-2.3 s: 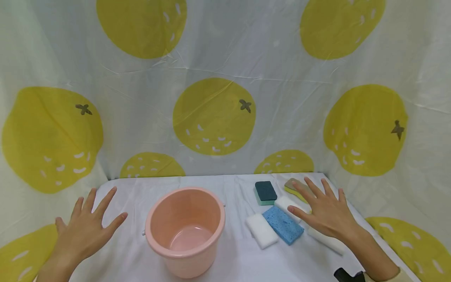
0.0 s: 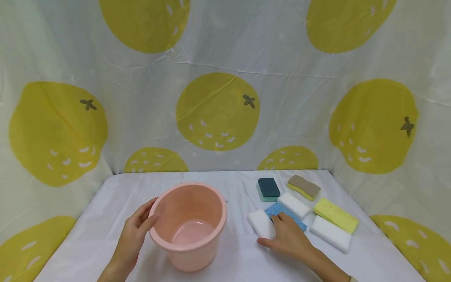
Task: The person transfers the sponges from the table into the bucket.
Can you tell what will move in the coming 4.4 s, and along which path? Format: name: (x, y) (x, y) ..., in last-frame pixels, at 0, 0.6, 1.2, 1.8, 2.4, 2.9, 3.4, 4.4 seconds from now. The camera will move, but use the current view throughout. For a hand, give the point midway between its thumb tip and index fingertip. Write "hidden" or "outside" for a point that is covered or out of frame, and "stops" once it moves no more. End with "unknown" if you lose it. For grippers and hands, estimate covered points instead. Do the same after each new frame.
white foam sponge: (262, 226) (260, 224) (264, 210) (256, 188) (229, 184) (204, 189) (188, 195) (193, 236)
right hand: (269, 231) (270, 227) (272, 214) (265, 191) (239, 186) (213, 190) (199, 197) (200, 193)

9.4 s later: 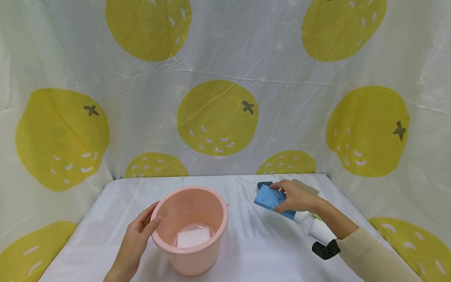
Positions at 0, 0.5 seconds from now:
blue sponge: (275, 202) (258, 190)
right hand: (276, 200) (260, 188)

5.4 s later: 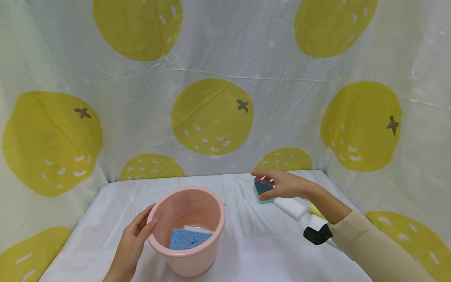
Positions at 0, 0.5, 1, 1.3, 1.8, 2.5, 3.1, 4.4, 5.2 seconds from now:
white foam sponge: (319, 224) (319, 224) (319, 224) (319, 224) (319, 224) (318, 228) (316, 222) (270, 192) (232, 188)
right hand: (260, 187) (278, 191) (293, 198) (302, 205) (315, 218) (317, 226) (314, 221) (268, 194) (228, 191)

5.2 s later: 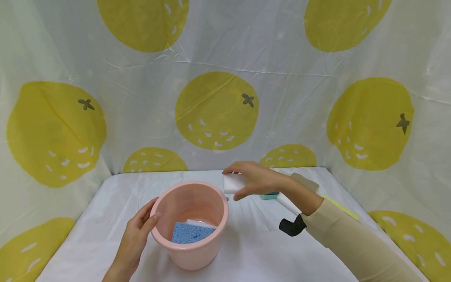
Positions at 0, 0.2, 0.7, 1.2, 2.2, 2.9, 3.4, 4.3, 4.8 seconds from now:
white foam sponge: (238, 185) (227, 186) (200, 197) (188, 207) (195, 236) stops
right hand: (232, 187) (221, 190) (194, 202) (182, 213) (185, 214) (215, 200) (237, 191) (286, 187) (310, 191)

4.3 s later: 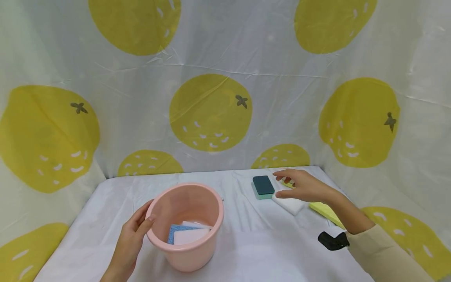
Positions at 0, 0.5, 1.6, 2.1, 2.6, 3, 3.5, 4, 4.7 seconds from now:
yellow sponge: (326, 213) (326, 213) (328, 208) (328, 210) (321, 197) (307, 188) (287, 181) (267, 175) (241, 176)
right hand: (280, 186) (303, 189) (334, 207) (332, 207) (325, 196) (311, 187) (289, 179) (268, 174) (244, 174)

